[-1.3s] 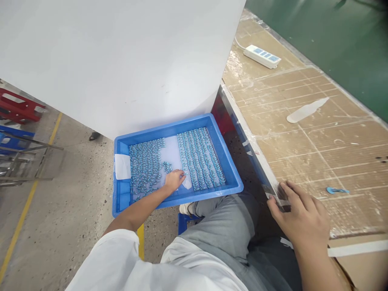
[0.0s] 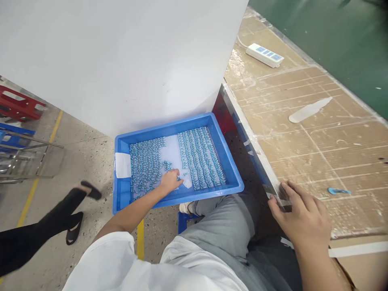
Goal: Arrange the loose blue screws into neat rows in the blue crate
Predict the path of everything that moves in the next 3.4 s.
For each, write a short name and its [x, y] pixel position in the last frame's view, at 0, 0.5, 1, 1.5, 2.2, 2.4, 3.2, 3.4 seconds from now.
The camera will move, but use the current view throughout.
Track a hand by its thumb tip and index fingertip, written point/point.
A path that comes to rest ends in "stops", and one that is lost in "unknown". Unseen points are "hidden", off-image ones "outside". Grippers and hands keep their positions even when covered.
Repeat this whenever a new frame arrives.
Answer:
small blue screw: hidden hidden hidden hidden [168, 185] [170, 184] [182, 177] [183, 177]
left hand: [181, 180]/[179, 176] [185, 174]/[186, 174] [185, 172]/[185, 172] [184, 174]/[183, 170] [168, 188]/[169, 185] [169, 188]/[170, 187] [183, 181]/[183, 178] [184, 179]/[183, 177]

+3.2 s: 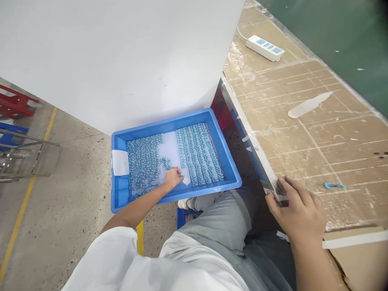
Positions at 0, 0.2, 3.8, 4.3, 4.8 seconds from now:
left hand: [181, 178]/[182, 175] [182, 176]/[182, 174] [160, 163]/[167, 159] [164, 168]/[167, 167] [171, 171]/[171, 170]

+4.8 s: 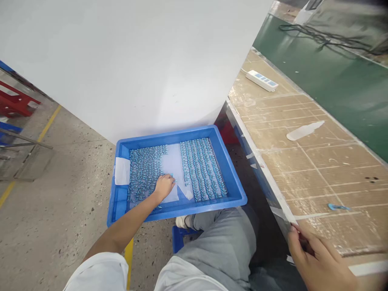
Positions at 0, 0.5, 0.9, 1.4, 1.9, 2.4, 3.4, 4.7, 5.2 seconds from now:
bunch of small blue screws: [173, 180] [185, 191] [188, 190] [188, 187] hidden hidden hidden hidden hidden
bunch of small blue screws: hidden hidden hidden hidden [171, 175] [184, 194] [186, 192] [187, 190] [187, 187]
left hand: [174, 184]/[174, 183] [185, 194]/[185, 193] [188, 192]/[188, 191] [189, 191]/[188, 190] [169, 177]/[173, 176] [183, 197]/[184, 196] [188, 195]/[185, 194] [188, 192]/[187, 192] [188, 188]/[185, 188]

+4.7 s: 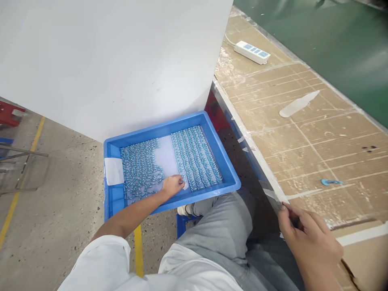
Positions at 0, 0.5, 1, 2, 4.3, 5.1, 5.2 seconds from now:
bunch of small blue screws: hidden hidden [158, 167] [182, 185] [183, 178] [183, 189] [182, 185]
left hand: [183, 183]/[182, 183] [182, 179]/[179, 179] [157, 169]/[160, 167] [183, 186]/[181, 185] [178, 178]/[183, 178] [180, 192]/[181, 194] [180, 189]/[182, 190]
right hand: [286, 210]/[288, 204] [286, 209]/[289, 207] [285, 209]/[290, 208] [286, 209]/[289, 207] [182, 184]/[187, 181] [223, 205]/[225, 207] [223, 205]/[224, 207]

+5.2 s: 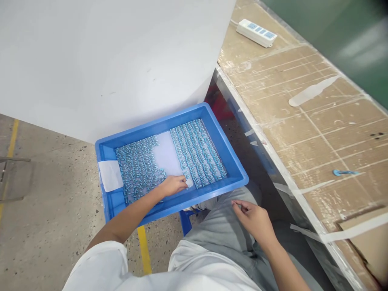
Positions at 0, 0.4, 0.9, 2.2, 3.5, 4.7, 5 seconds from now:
bunch of small blue screws: hidden hidden hidden [166, 171] [187, 182] [189, 181] hidden
left hand: [185, 188]/[186, 189] [186, 184]/[188, 184] [186, 183]/[187, 185] [165, 172]/[168, 171] [186, 187]/[185, 188] [188, 186]/[187, 187] [169, 172]/[170, 170]
right hand: [233, 203]/[233, 204] [234, 204]/[233, 205] [234, 205]/[233, 206] [244, 217]/[243, 218] [243, 219]/[241, 217] [244, 219]/[241, 217] [246, 220]/[244, 219]

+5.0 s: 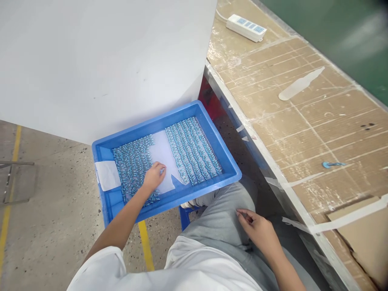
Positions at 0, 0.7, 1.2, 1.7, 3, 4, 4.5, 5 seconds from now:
bunch of small blue screws: [162, 171] [167, 181] [177, 184] [180, 185] [184, 180] [183, 181] hidden hidden
left hand: [164, 170]/[166, 168] [168, 183]/[168, 180] [175, 189]/[175, 189] [177, 189]/[178, 189] [183, 186]/[185, 187] [180, 184]/[184, 183] [154, 173]/[155, 171] [159, 171]/[160, 170]

